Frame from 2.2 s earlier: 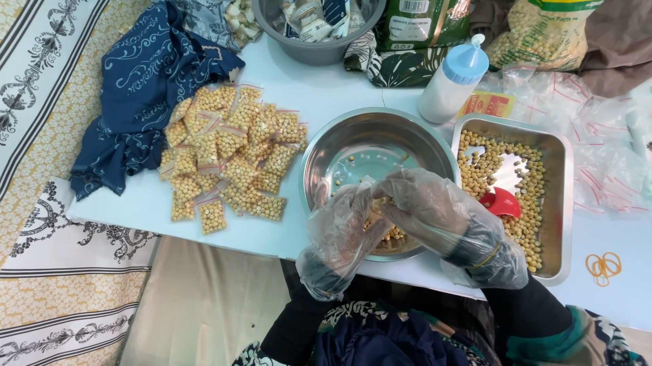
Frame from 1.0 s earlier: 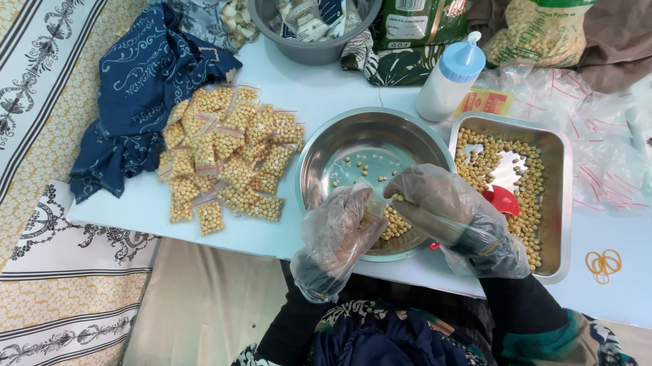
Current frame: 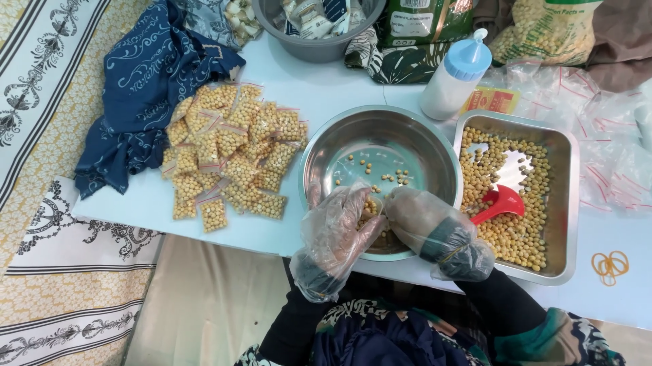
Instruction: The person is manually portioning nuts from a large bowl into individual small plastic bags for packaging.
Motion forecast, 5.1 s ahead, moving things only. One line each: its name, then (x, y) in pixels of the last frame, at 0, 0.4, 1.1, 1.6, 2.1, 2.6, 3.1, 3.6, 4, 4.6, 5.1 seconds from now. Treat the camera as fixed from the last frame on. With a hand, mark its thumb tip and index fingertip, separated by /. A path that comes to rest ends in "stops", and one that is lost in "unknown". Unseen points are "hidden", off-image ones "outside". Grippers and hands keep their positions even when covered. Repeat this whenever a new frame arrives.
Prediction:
small clear zip bag for chickpeas: (370, 208) (370, 210) (371, 210) (369, 209) (369, 211) (366, 202) (370, 185) (377, 183) stops
left hand: (384, 219)/(373, 184) (384, 216)/(370, 184) (393, 223)/(373, 185) (385, 221)/(372, 187) (386, 217)/(371, 188) (382, 211)/(375, 189) (381, 208)/(380, 170) (381, 199)/(377, 163) (385, 198)/(385, 182) (383, 195)/(378, 188) (376, 197)/(376, 191)
right hand: (387, 225)/(390, 219) (382, 207)/(384, 195) (384, 201)/(381, 187) (388, 226)/(392, 222) (392, 207)/(374, 202) (378, 204)/(373, 193) (378, 194)/(375, 175) (377, 200)/(382, 189) (379, 196)/(382, 186) (383, 195)/(390, 185) (380, 198)/(385, 187)

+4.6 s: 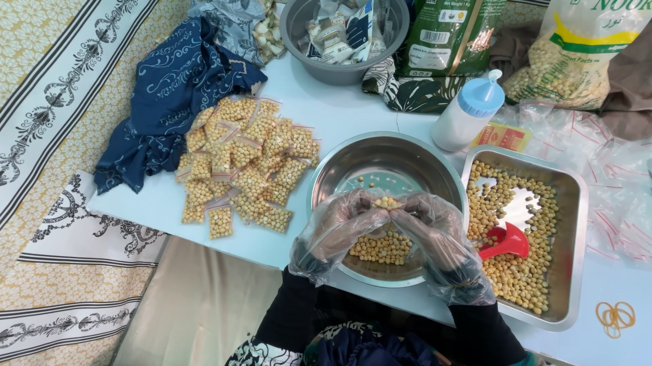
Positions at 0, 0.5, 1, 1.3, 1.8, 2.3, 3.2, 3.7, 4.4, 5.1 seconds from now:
small clear zip bag for chickpeas: (387, 204) (388, 205) (383, 210) (388, 218) (393, 227) (393, 222) (394, 221) (391, 223) (391, 211) (396, 210)
left hand: (390, 216)/(387, 209) (384, 218)/(384, 212) (375, 222)/(377, 226) (383, 211)/(375, 225) (386, 216)/(370, 231) (381, 206)/(379, 216) (381, 211)/(380, 216) (381, 213)/(378, 222) (388, 221)/(379, 226) (391, 226)/(384, 230)
right hand: (391, 217)/(398, 207) (387, 220)/(394, 209) (389, 218)/(391, 215) (389, 220)/(391, 220) (388, 213)/(394, 216) (399, 207)/(400, 212) (403, 209)/(403, 210) (396, 217)/(397, 219) (386, 219)/(387, 210) (387, 215)/(391, 210)

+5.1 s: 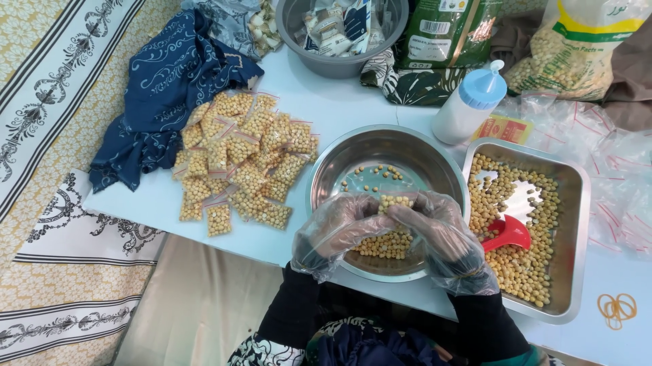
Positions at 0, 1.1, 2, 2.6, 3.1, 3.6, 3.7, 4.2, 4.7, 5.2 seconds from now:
small clear zip bag for chickpeas: (395, 203) (390, 185) (286, 140) (302, 128) stops
small clear zip bag for chickpeas: hidden hidden hidden hidden hidden hidden hidden outside outside (610, 254)
left hand: (389, 220)/(382, 225) (369, 214)/(369, 228) (254, 221)/(243, 204) (292, 216)/(271, 195) (465, 225)/(466, 198) (632, 241)/(645, 218) outside outside outside outside
right hand: (385, 210)/(389, 205) (381, 209)/(391, 212) (257, 193)/(266, 185) (273, 196)/(280, 183) (488, 229)/(484, 216) outside outside outside outside (620, 256)/(602, 255)

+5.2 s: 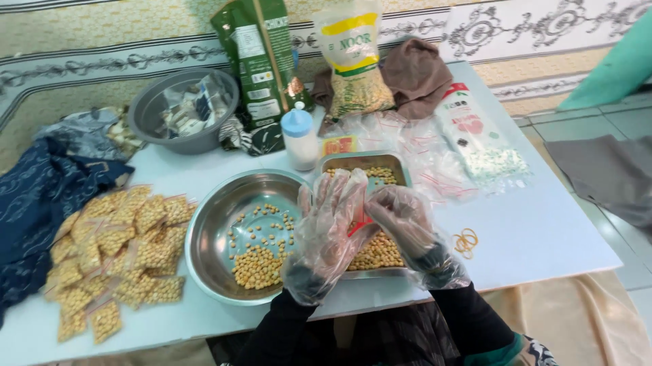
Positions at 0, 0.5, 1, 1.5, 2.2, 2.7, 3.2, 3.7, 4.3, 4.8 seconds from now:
small clear zip bag for chickpeas: (364, 208) (251, 251) (221, 252) (222, 251) (174, 249) (170, 255) (200, 259) (203, 264) (223, 270) (222, 264)
left hand: (382, 215)/(363, 182) (281, 269)/(259, 223) (253, 271)/(223, 228) (242, 259)/(219, 228) (201, 248)/(179, 223) (191, 264)/(172, 238) (224, 270)/(203, 238) (219, 275)/(203, 246) (242, 279)/(220, 249) (248, 266)/(210, 245)
right hand: (364, 206)/(365, 211) (250, 253)/(265, 253) (225, 248)/(233, 244) (221, 242)/(233, 237) (206, 218)/(215, 214) (202, 300)/(203, 280) (253, 278)/(256, 259) (234, 253)/(232, 241) (247, 253)/(250, 231) (257, 284)/(265, 270)

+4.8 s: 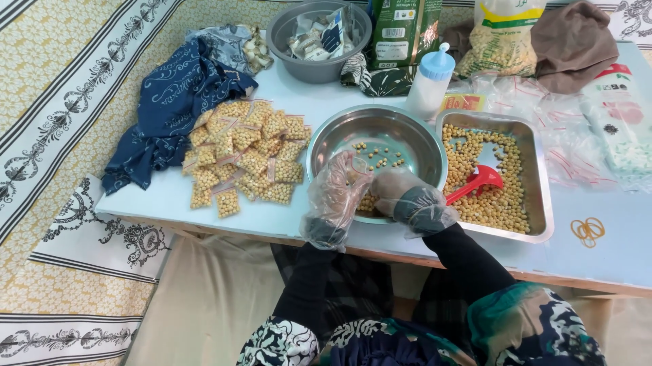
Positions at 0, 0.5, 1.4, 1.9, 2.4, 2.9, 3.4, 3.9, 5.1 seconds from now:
small clear zip bag for chickpeas: (357, 175) (367, 174) (355, 163) (361, 166) (365, 163) (368, 161) (370, 155) (377, 152) (376, 148)
left hand: (379, 183)/(351, 155) (382, 182)/(363, 155) (373, 169)/(354, 149) (378, 174)/(367, 155) (380, 166)/(366, 149) (384, 169)/(370, 152) (389, 168)/(372, 147) (386, 162)/(387, 149) (384, 162)/(374, 132)
right hand: (375, 205)/(381, 196) (381, 169)/(375, 157) (373, 206)/(378, 194) (382, 163)/(377, 157) (384, 160)/(382, 153) (394, 167)/(388, 170) (384, 141)/(377, 133) (381, 152)/(381, 144) (386, 157)/(385, 156)

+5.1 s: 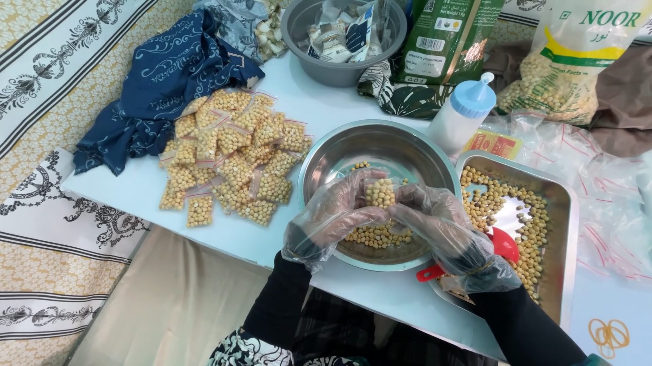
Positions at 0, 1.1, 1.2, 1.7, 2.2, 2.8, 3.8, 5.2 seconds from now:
small clear zip bag for chickpeas: (380, 193) (386, 194) (388, 193) (386, 197) (384, 200) (387, 201) (385, 211) (389, 215)
left hand: (386, 214)/(382, 171) (377, 205)/(382, 194) (377, 205)/(384, 196) (373, 208)/(385, 200) (381, 216)/(377, 212) (388, 213)/(381, 217) (384, 211)/(374, 215) (381, 200)/(377, 205)
right hand: (390, 211)/(390, 205) (387, 207)/(390, 202) (389, 203)/(390, 200) (389, 207)/(389, 206) (385, 205)/(385, 208) (384, 202)/(385, 206) (388, 204)/(385, 206) (395, 192)/(398, 197)

